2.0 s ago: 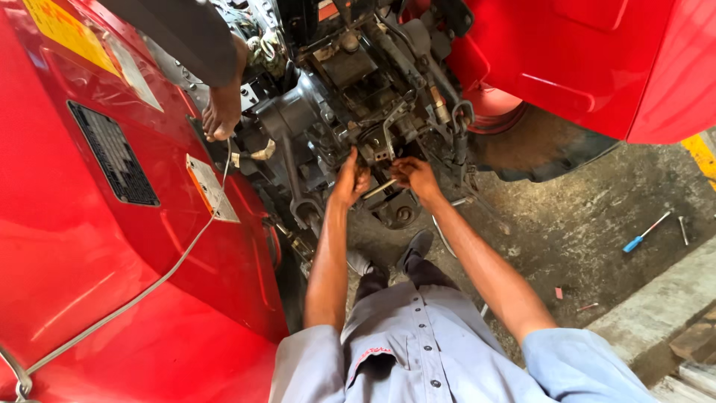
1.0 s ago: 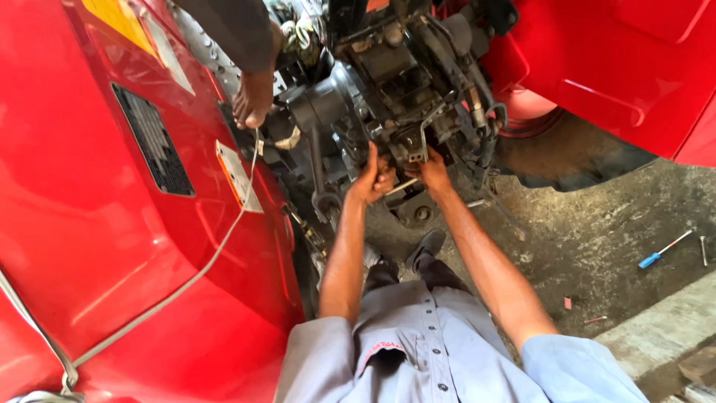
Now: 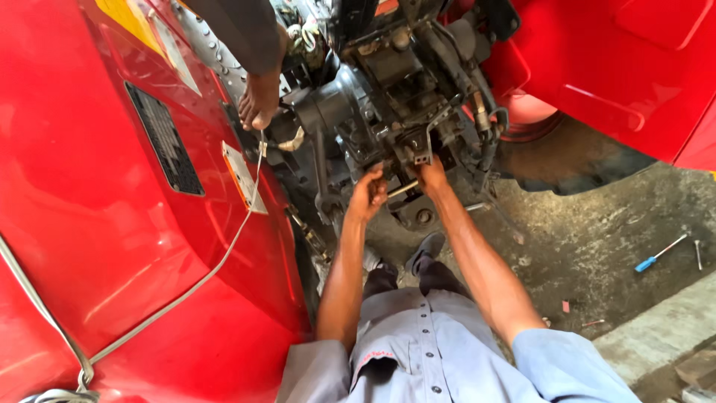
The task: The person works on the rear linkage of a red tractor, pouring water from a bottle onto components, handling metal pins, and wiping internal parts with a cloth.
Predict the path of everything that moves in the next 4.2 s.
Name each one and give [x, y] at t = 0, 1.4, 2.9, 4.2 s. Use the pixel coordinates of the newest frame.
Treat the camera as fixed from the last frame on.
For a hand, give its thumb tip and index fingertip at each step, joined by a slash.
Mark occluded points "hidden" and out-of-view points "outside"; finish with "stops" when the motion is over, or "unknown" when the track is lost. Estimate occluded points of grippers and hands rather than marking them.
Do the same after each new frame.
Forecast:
left hand: [377, 173]/[382, 166] [384, 159]/[389, 178] [399, 161]/[393, 170] [391, 162]/[396, 166]
right hand: [417, 150]/[411, 145] [459, 156]/[450, 156] [398, 101]/[401, 101] [397, 96]/[398, 95]

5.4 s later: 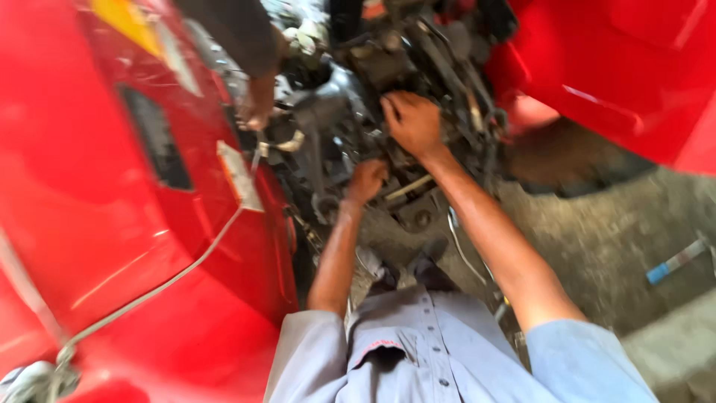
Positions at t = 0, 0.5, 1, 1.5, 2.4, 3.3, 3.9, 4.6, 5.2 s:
clear plastic bottle with red label: hidden outside outside outside outside [461, 320] [511, 313] [470, 274] [466, 211]
small dark piece of emery cloth: hidden [379, 157] [354, 171] [282, 275] outside [358, 272] [423, 176] hidden hidden
left hand: [383, 170]/[384, 170] [381, 153]/[382, 162] [342, 181]/[349, 193] [278, 290]/[306, 299] outside [342, 276]/[354, 266] [416, 187]/[415, 174] [403, 146]/[411, 142] [424, 142]/[429, 125]
right hand: [384, 102]/[386, 99] [379, 92]/[381, 91] [376, 93]/[377, 93] [335, 104]/[328, 105] outside [487, 347]/[457, 281] [522, 307]/[489, 285] [481, 275]/[462, 240] [491, 231]/[468, 196]

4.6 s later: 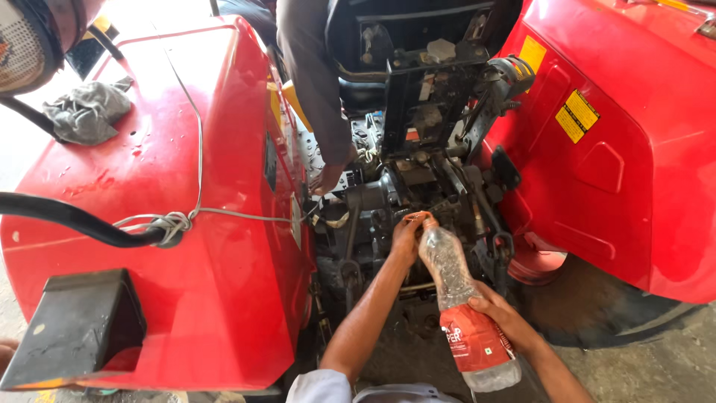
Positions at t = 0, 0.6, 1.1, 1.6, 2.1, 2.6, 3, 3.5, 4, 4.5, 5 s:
clear plastic bottle with red label: [464, 305] [463, 267] [447, 234] [445, 237] [451, 245] [450, 261] [460, 258] [447, 265] [449, 268] [458, 280] [487, 307]
small dark piece of emery cloth: hidden hidden hidden hidden hidden hidden [448, 186] [429, 197] [436, 199] [452, 209] [421, 230]
left hand: [422, 217]/[428, 215] [437, 216]/[442, 207] [434, 203]/[439, 205] [423, 196]/[425, 186] [428, 210]/[433, 206] [435, 196]/[440, 197] [448, 199]/[448, 190] [426, 220]/[426, 207] [437, 217]/[438, 208] [454, 222]/[455, 215] [415, 231]/[412, 221]
right hand: [473, 299]/[460, 283] [484, 285]/[467, 260] [436, 238]/[423, 214] [430, 239]/[419, 212] [440, 250]/[433, 220] [462, 285]/[457, 236] [506, 178]/[507, 176] [416, 84]/[412, 70] [471, 242]/[458, 216] [451, 290]/[457, 232] [485, 292]/[462, 263]

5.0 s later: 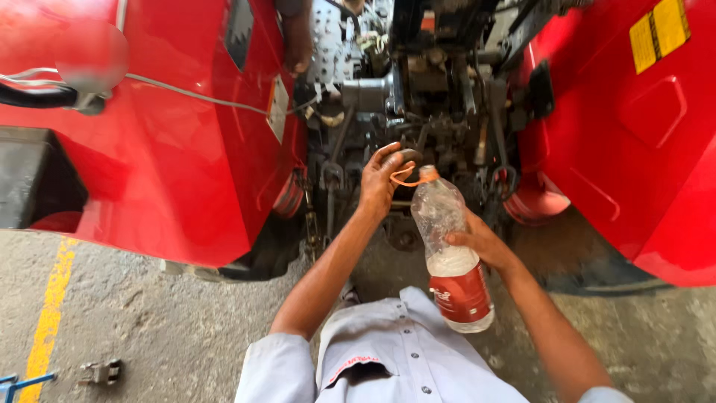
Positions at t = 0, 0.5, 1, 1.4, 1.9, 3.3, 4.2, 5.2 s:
clear plastic bottle with red label: [451, 252] [459, 260] [482, 245] [490, 233] [474, 247] [447, 235] [442, 228] outside
small dark piece of emery cloth: [405, 157] [423, 164] [441, 160] [437, 178] hidden hidden hidden [354, 149]
left hand: [397, 157]/[397, 145] [419, 157]/[421, 155] [436, 155]/[444, 151] [434, 178]/[438, 171] [442, 165]/[444, 167] [403, 162]/[406, 157] [414, 157]/[416, 161] [352, 145]/[340, 132]
right hand: [448, 239]/[437, 203] [449, 221]/[433, 209] [478, 208]/[464, 200] [494, 207]/[487, 188] [468, 208]/[461, 195] [434, 198]/[425, 185] [438, 214]/[455, 186] outside

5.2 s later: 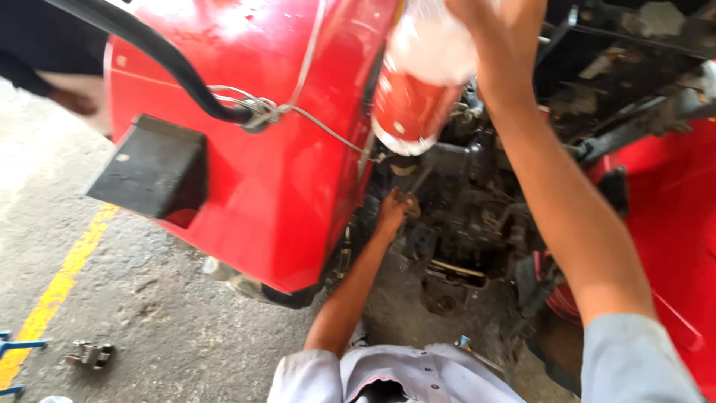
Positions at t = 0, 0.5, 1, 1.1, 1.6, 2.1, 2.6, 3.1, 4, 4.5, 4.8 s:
clear plastic bottle with red label: [425, 62] [335, 39] [248, 18] [248, 18] hidden hidden hidden hidden hidden hidden hidden
small dark piece of emery cloth: [411, 206] [411, 195] [412, 183] [414, 187] [478, 261] [457, 232] [456, 232] [451, 228] [446, 224] [457, 223] [449, 229]
left hand: [411, 202]/[400, 186] [404, 188]/[407, 174] [413, 185]/[418, 176] [417, 186]/[422, 184] [471, 256]/[466, 254] [464, 235]/[462, 224] [457, 238]/[461, 229] [454, 227]/[453, 228] [457, 223]/[451, 221] [457, 228]/[456, 213] [457, 234]/[454, 230]

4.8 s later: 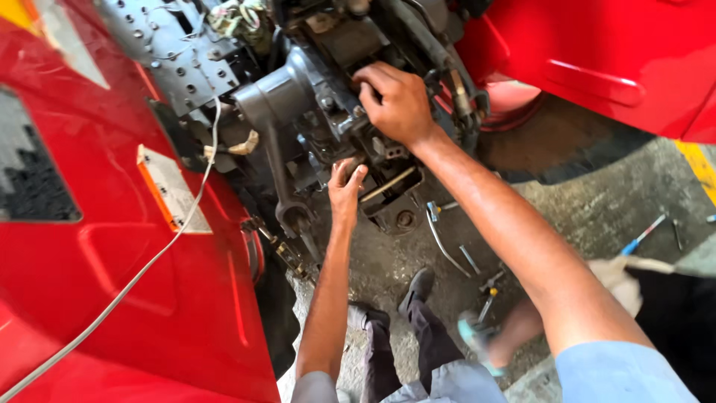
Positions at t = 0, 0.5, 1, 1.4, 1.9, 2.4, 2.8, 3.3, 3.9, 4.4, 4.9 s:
left hand: [362, 166]/[357, 160] [346, 161]/[363, 187] [340, 154]/[358, 190] [333, 148]/[344, 174] [338, 160]/[348, 189] [336, 163]/[356, 179] [344, 148]/[357, 174] [341, 145]/[351, 171] [365, 158]/[355, 169] [362, 162]/[355, 168] [355, 162]/[351, 163]
right hand: [363, 82]/[356, 79] [365, 85]/[361, 80] [355, 89]/[350, 83] [356, 88]/[351, 82] [353, 94]/[347, 90] [357, 93]/[352, 89] [360, 86]/[353, 84] stops

